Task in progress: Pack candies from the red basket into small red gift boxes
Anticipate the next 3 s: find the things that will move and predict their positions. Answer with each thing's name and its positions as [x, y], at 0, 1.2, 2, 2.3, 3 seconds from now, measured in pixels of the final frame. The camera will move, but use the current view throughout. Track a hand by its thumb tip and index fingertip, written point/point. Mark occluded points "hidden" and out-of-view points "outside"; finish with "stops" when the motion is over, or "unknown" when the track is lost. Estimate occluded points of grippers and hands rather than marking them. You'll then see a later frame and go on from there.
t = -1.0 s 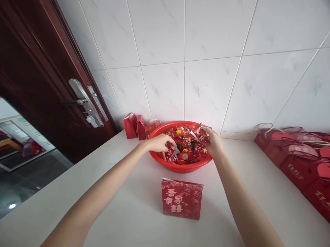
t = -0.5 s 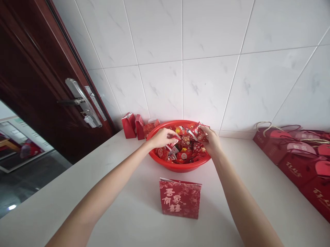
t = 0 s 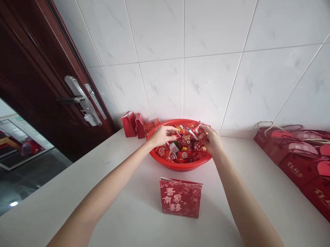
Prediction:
left hand: [179, 139]/[179, 132] [187, 150]/[180, 153] [173, 135]/[176, 134] [172, 136]/[175, 130] [176, 143]/[176, 136]

